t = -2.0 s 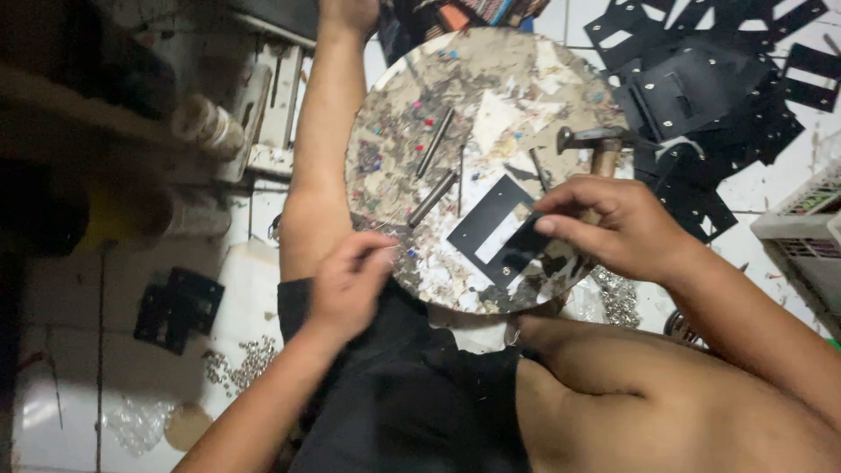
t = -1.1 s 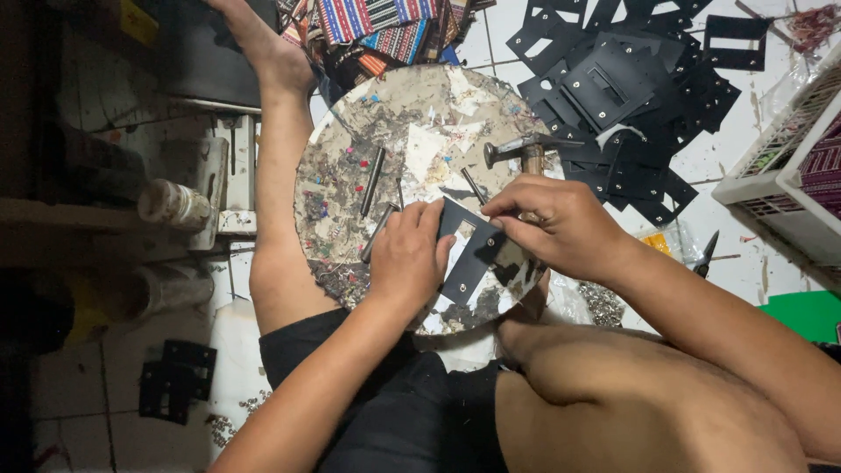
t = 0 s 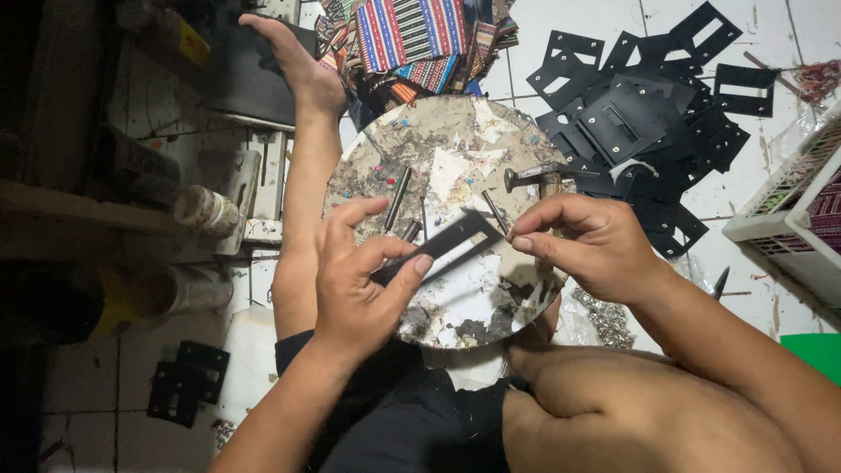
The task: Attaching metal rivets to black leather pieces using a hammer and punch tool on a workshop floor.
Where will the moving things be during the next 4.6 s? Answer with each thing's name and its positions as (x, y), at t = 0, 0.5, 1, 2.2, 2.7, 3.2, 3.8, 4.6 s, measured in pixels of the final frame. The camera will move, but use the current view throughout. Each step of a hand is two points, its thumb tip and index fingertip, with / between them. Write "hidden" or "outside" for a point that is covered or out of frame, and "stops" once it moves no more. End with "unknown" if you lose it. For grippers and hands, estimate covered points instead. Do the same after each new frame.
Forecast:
black slotted leather piece: (439, 250) (472, 266) (492, 267) hidden hidden (518, 248) (458, 268) (473, 283)
left hand: (422, 256)/(414, 255) (462, 284)/(448, 288) (476, 294)/(465, 297) (269, 458)/(261, 451) (276, 421)/(271, 419) (272, 399)/(268, 401) (417, 291)/(411, 289) (436, 293)/(427, 288)
right hand: (516, 244)/(514, 230) (501, 262)/(498, 253) (505, 271)/(494, 225) unknown

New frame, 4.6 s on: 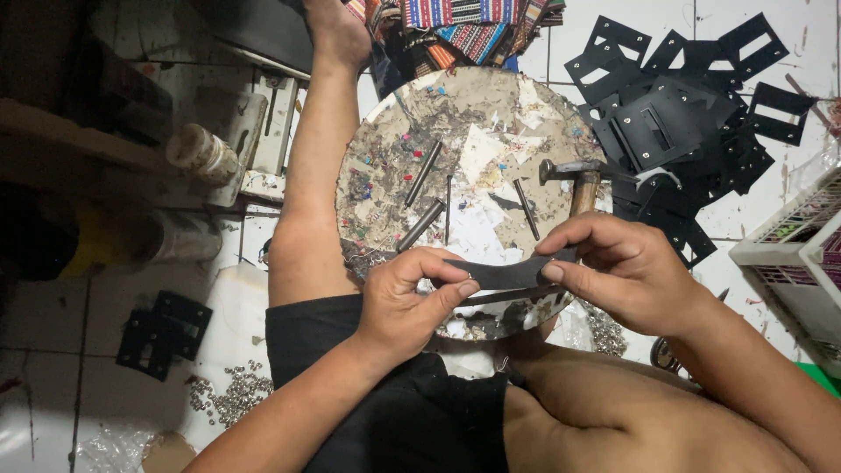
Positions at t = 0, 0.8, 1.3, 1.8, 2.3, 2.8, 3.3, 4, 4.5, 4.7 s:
black slotted leather piece: (509, 279) (459, 250) (451, 246) (455, 261) stops
left hand: (470, 285)/(461, 279) (476, 284)/(467, 298) (488, 305)/(486, 284) (490, 328)/(486, 291) (220, 299)/(211, 278) (250, 378)/(249, 370) (260, 369)/(257, 374) (481, 254)/(467, 238) (414, 243)/(407, 213) (409, 238)/(405, 216)
right hand: (552, 272)/(542, 253) (506, 235)/(501, 239) (497, 250)/(483, 232) (512, 249)/(501, 230) (549, 227)/(551, 221) (568, 214)/(566, 202) (545, 224)/(545, 217) (497, 272)/(480, 239) (536, 243)/(526, 235) (541, 236)/(532, 229)

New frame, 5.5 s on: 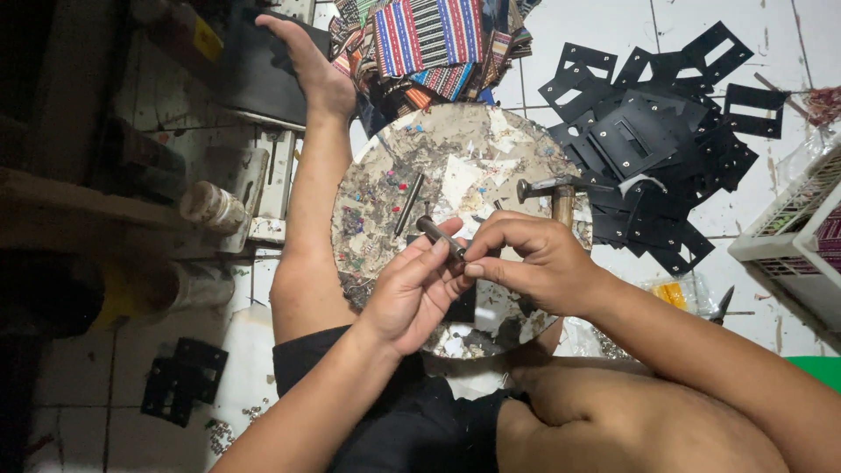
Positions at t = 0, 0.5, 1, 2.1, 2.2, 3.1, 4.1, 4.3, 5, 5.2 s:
thick metal punch: (442, 239) (451, 245) (443, 252) (437, 239) (443, 240) (453, 244) (470, 247) stops
wooden-handled hammer: (562, 197) (562, 197) (562, 197) (562, 197) (562, 197) (562, 197) (538, 257) (506, 247) (510, 236) (541, 235)
left hand: (443, 245)/(458, 223) (455, 256)/(466, 237) (451, 265)/(458, 251) (454, 248)/(449, 233) (458, 249)/(455, 235) (465, 255)/(461, 242) (458, 263)/(462, 249) stops
right hand: (468, 267)/(467, 259) (484, 266)/(481, 251) (479, 280)/(474, 267) (555, 238)/(587, 196) (555, 239)/(587, 195) (554, 244)/(583, 198) (534, 271)/(535, 251) (522, 271)/(532, 255) (525, 265)/(535, 254) (542, 268)/(551, 264)

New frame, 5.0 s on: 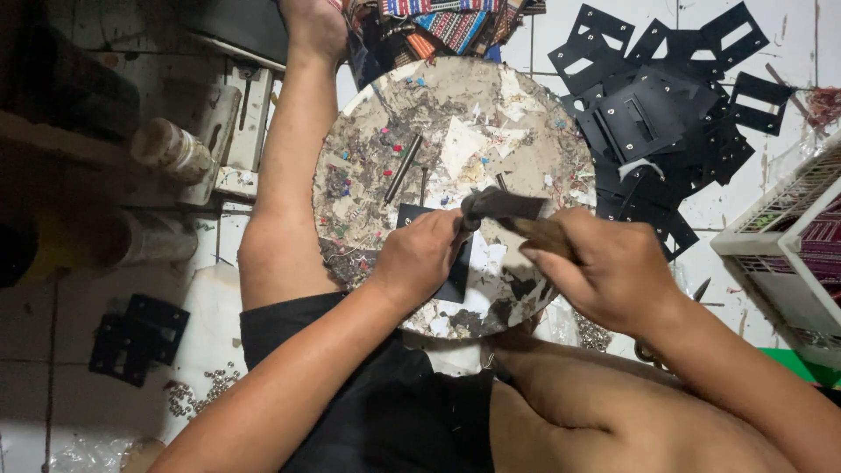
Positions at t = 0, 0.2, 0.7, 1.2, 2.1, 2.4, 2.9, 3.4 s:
thick metal punch: (467, 223) (468, 224) (467, 227) (464, 231) (436, 202) (416, 195) (404, 204) (430, 219)
wooden-handled hammer: (523, 217) (557, 219) (608, 231) (539, 211) (530, 163) (528, 166) stops
left hand: (457, 235)/(457, 227) (456, 240)/(458, 227) (444, 245)/(461, 220) (453, 239)/(459, 226) (450, 219)/(439, 213) (434, 206)/(431, 199) (410, 206)/(415, 199) (426, 216)/(445, 209)
right hand: (536, 251)/(547, 239) (552, 255)/(561, 251) (574, 257)/(571, 251) (536, 246)/(562, 245) (547, 203)/(568, 190) (542, 201)/(565, 171) (537, 211)/(538, 201) (489, 244)/(477, 235)

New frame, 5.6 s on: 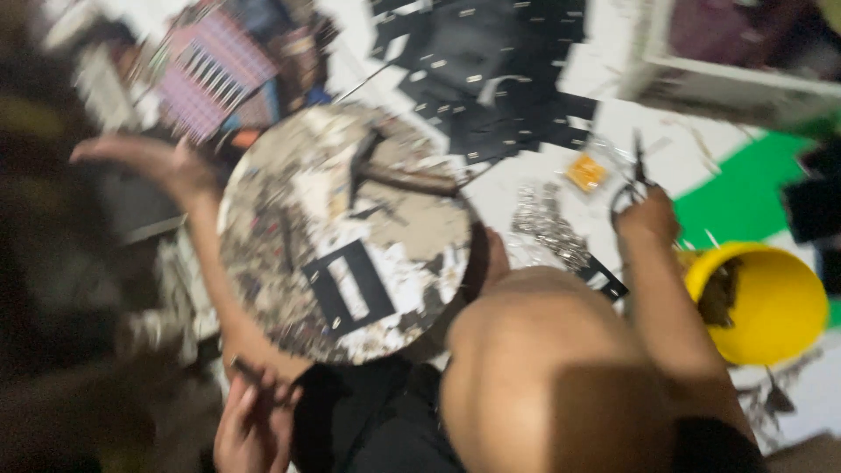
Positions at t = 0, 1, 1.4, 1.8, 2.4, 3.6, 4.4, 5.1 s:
thick metal punch: (260, 381) (265, 382) (269, 377) (274, 362) (280, 349) (246, 374) hidden hidden
black-handled scissors: (639, 187) (292, 318) (275, 335) (273, 328) (282, 313) (533, 261) stops
left hand: (249, 391)/(253, 365) (293, 381)/(280, 389) (287, 372)/(287, 379) (286, 355)/(289, 365) (293, 334)/(288, 361) (255, 357)/(267, 369) (279, 435)/(285, 432) (342, 280)/(337, 257)
right hand: (635, 211)/(642, 199) (373, 299)/(366, 223) (351, 313)/(331, 243) (337, 304)/(327, 242) (332, 304)/(335, 236) (481, 316)/(477, 339) (499, 249)/(504, 236) (375, 222)/(363, 202)

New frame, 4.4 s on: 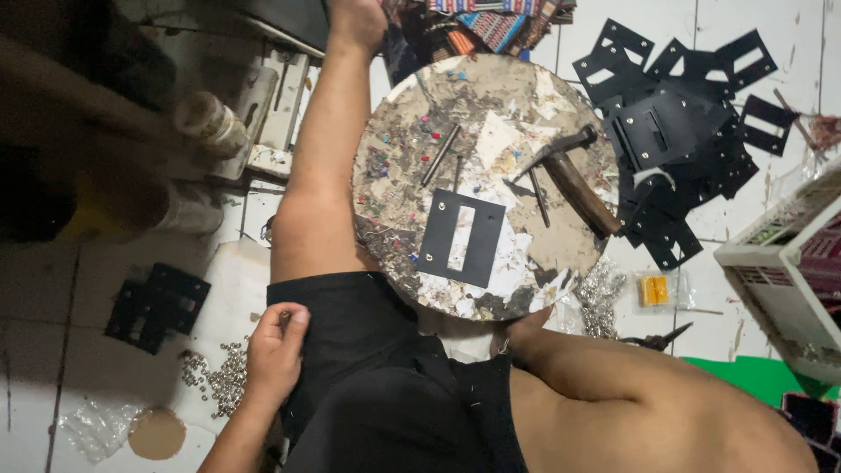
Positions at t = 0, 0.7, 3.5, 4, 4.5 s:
left hand: (304, 311)/(307, 312) (473, 232)/(484, 211) (242, 374)/(241, 368) (253, 391)/(252, 386) (256, 384)/(255, 385)
right hand: (637, 315)/(643, 307) (598, 224)/(585, 196) unknown

